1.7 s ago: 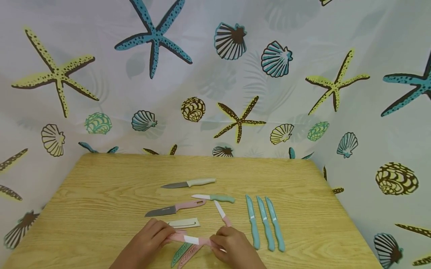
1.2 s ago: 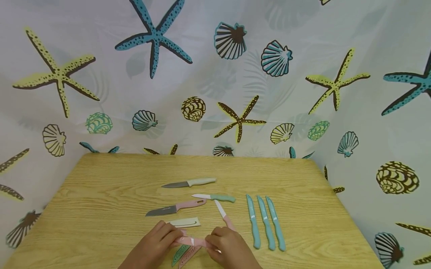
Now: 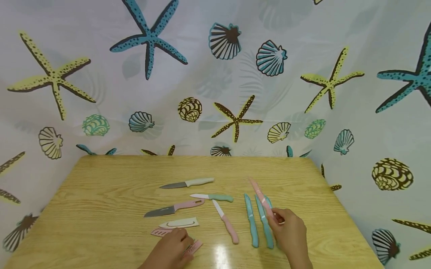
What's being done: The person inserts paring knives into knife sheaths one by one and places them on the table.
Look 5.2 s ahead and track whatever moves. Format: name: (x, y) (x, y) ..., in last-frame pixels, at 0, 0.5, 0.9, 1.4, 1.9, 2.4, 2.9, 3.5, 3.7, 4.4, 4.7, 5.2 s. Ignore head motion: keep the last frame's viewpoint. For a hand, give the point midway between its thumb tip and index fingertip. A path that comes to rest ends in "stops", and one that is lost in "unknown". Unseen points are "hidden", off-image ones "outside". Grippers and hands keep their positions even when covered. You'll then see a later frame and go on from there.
pink paring knife with white blade: (264, 201) (283, 211) (282, 217) stops
small pink sheath: (257, 188) (280, 197) (277, 205) stops
small pink sheath: (194, 249) (194, 249) (194, 249) (194, 249) (194, 249) (199, 249) (200, 249) (188, 227) (184, 228) (183, 232) (183, 233) (182, 229)
left hand: (195, 245) (194, 248) (194, 246) (194, 244) (196, 247) (197, 251) (197, 249) (190, 228) (189, 226) (189, 230) (188, 231) (186, 228)
right hand: (268, 210) (283, 220) (283, 226) (283, 224) (281, 218) (258, 211) (244, 213) (235, 214) (230, 215) (227, 218) (228, 220) (231, 222)

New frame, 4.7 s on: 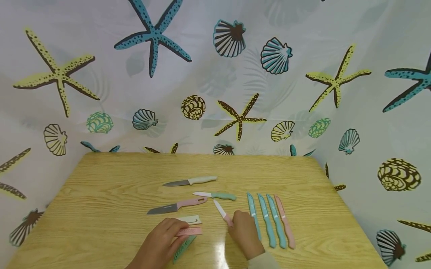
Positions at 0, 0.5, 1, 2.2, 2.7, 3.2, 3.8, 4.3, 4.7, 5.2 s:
pink paring knife with white blade: (226, 216) (227, 214) (222, 232) (217, 238) (212, 239) (209, 240) (224, 233) (281, 208) (291, 215) (294, 218)
small pink sheath: (189, 232) (187, 228) (183, 227) (186, 234) (192, 237) (194, 239) (208, 228) (273, 196) (286, 202) (289, 204)
left hand: (191, 229) (189, 226) (186, 224) (189, 228) (195, 232) (199, 233) (190, 224) (188, 240) (189, 243) (188, 244)
right hand: (231, 219) (234, 221) (231, 232) (225, 236) (222, 236) (220, 238) (235, 233) (283, 217) (292, 224) (294, 228)

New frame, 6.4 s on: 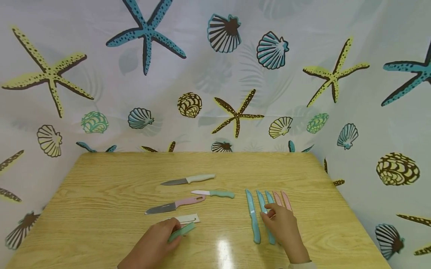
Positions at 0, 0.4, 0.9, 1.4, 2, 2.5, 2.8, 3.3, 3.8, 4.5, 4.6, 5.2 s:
green paring knife with white blade: (212, 194) (212, 194) (212, 194) (211, 193) (212, 193) (214, 190) (218, 200) (224, 225) (224, 235) (217, 240) (216, 240) (208, 241)
green sheath: (182, 232) (183, 227) (185, 227) (186, 230) (187, 231) (187, 231) (185, 230) (184, 229) (183, 230) (187, 235) (189, 235) (192, 240)
left hand: (185, 230) (185, 225) (187, 225) (188, 226) (189, 227) (188, 227) (187, 227) (186, 226) (185, 226) (191, 228) (191, 229) (195, 234)
right hand: (261, 206) (237, 198) (219, 190) (217, 190) (218, 193) (221, 192) (225, 201) (233, 225) (234, 234) (226, 238) (224, 238) (218, 239)

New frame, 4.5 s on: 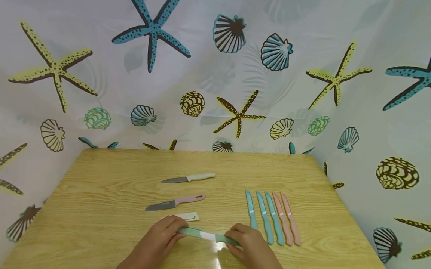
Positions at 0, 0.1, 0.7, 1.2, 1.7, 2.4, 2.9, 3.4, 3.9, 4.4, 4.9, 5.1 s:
green paring knife with white blade: (218, 238) (216, 238) (208, 239) (214, 233) (266, 212) (302, 214) (302, 218) stops
green sheath: (189, 232) (190, 232) (193, 237) (196, 228) (255, 198) (296, 200) (296, 205) stops
wide pink slotted sheath: hidden hidden (168, 226) (168, 226) (168, 226) (171, 230) (171, 234) (167, 235) (163, 223) (157, 212) (158, 216) (158, 217)
left hand: (191, 226) (192, 227) (195, 232) (181, 219) (170, 223) (170, 230) (170, 233) (166, 230) (166, 219) (164, 212) (167, 215) (167, 215)
right hand: (226, 236) (224, 237) (218, 237) (223, 233) (269, 218) (303, 220) (302, 224) (301, 216) (268, 204) (213, 192) (192, 194) (189, 195)

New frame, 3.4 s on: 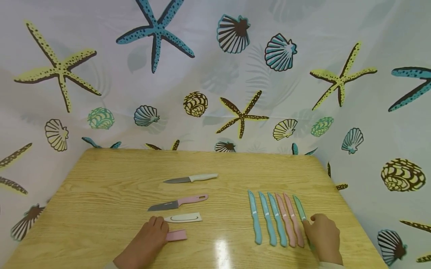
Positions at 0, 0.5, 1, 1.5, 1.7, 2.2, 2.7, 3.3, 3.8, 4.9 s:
pink knife with wide gray blade: (178, 203) (178, 203) (178, 203) (178, 203) (178, 202) (180, 205) (187, 195) (212, 207) (222, 222) (224, 232)
wide pink slotted sheath: (172, 236) (169, 225) (166, 214) (166, 218) (166, 219) (166, 222) (166, 224) (169, 225) (170, 223) (179, 225)
left hand: (169, 230) (169, 220) (167, 213) (170, 215) (170, 216) (169, 218) (169, 217) (171, 216) (171, 215) (174, 221)
right hand: (304, 217) (271, 205) (216, 192) (195, 194) (192, 195) (195, 201) (202, 196) (226, 209) (236, 225) (238, 233)

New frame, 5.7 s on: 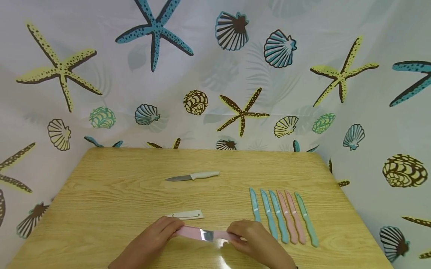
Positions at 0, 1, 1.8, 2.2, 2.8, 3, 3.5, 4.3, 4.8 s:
pink knife with wide gray blade: (215, 235) (209, 232) (288, 207) (322, 211) (319, 217) stops
wide pink slotted sheath: (187, 232) (193, 232) (274, 194) (313, 196) (311, 203) stops
white sheath: (185, 215) (185, 215) (185, 215) (197, 212) (198, 213) (198, 215) (195, 217) (190, 213) (189, 212)
left hand: (185, 227) (192, 228) (190, 212) (189, 213) (190, 217) (190, 218) (188, 219) (185, 216) (181, 216)
right hand: (227, 234) (222, 229) (294, 215) (323, 221) (320, 225) (319, 227) (318, 225) (242, 186) (208, 181)

